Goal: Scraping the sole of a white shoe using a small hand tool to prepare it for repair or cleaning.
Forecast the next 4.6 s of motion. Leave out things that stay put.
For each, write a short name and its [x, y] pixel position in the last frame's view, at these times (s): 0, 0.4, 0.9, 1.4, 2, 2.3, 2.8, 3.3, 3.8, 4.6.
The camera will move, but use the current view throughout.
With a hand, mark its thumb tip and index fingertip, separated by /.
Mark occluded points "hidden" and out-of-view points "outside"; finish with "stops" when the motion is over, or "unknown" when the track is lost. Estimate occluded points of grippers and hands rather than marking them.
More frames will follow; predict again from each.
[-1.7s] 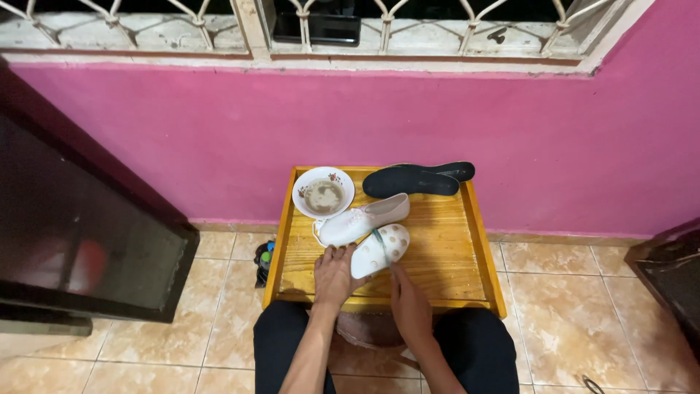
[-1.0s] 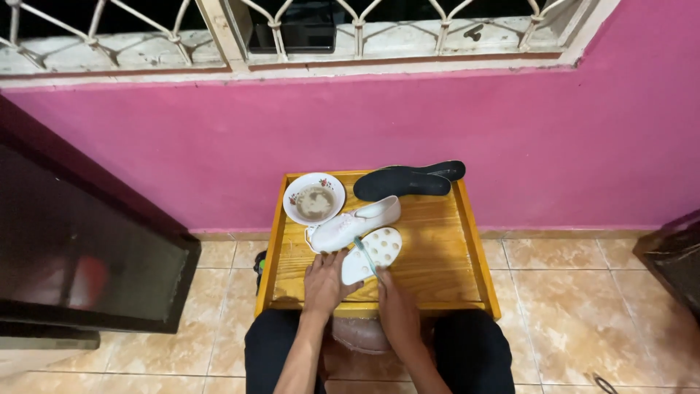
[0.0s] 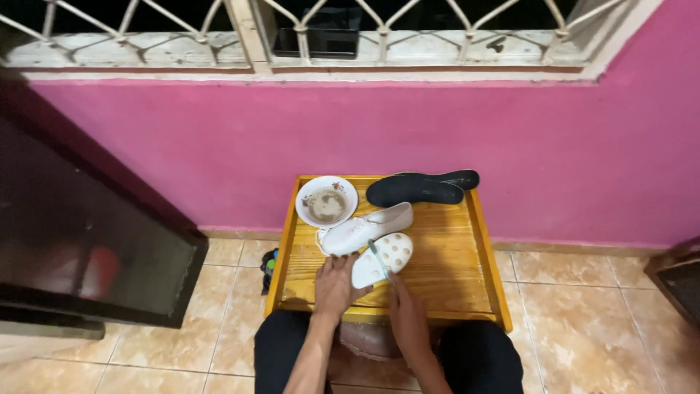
green-headed toothbrush: [383, 264] [382, 269] [380, 268] [385, 272] [390, 276] [388, 279] [391, 275] [394, 276] [391, 280] [385, 281]
right hand: [392, 296]/[390, 276] [394, 301]/[390, 280] [390, 296]/[388, 277] [393, 299]/[391, 279] [396, 302]/[396, 283] [396, 304]/[397, 284] [403, 311]/[406, 296] [405, 302]/[405, 284] [400, 311]/[402, 292] [397, 315]/[393, 292]

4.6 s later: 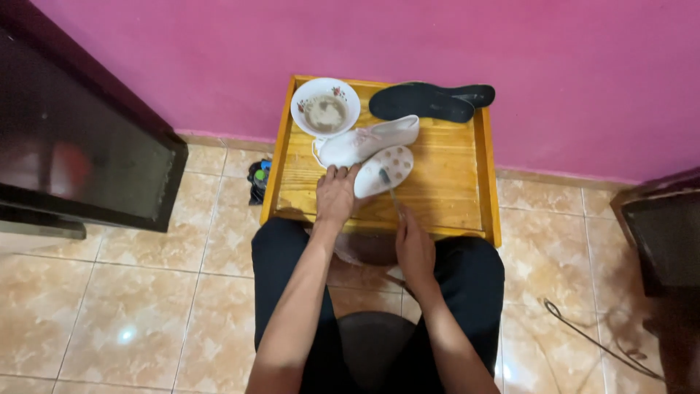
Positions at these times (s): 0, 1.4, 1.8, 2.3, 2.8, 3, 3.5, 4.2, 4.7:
green-headed toothbrush: [394, 196] [396, 196] [397, 205] [398, 195] [405, 208] [401, 197] [400, 203] [397, 203] [390, 196]
right hand: [402, 229]/[401, 208] [406, 222]/[402, 206] [407, 233]/[404, 214] [408, 219]/[405, 201] [414, 235]/[410, 219] [409, 222]/[410, 207] [405, 229]/[408, 213] [401, 227]/[399, 212] [395, 223]/[401, 211]

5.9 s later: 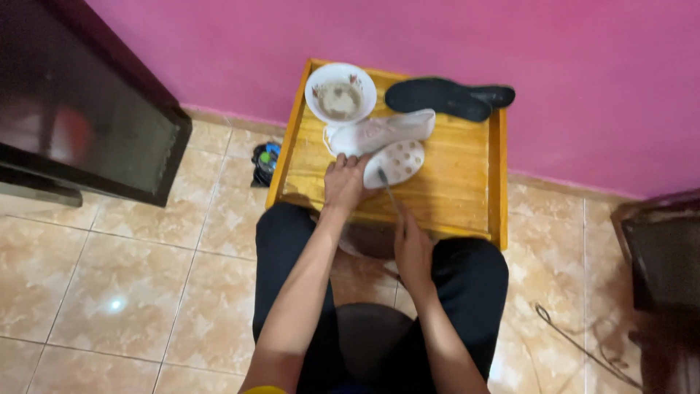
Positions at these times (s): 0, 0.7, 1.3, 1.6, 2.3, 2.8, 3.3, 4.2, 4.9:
green-headed toothbrush: [392, 195] [394, 191] [397, 204] [393, 200] [385, 186] [390, 171] [387, 189] [394, 183] [393, 182]
right hand: [398, 226]/[399, 209] [401, 219]/[401, 205] [401, 227]/[400, 213] [397, 225]/[398, 211] [392, 214]/[389, 193] [399, 195]/[399, 185] [394, 208]/[391, 198] [398, 199]/[398, 190] [398, 205]/[396, 192]

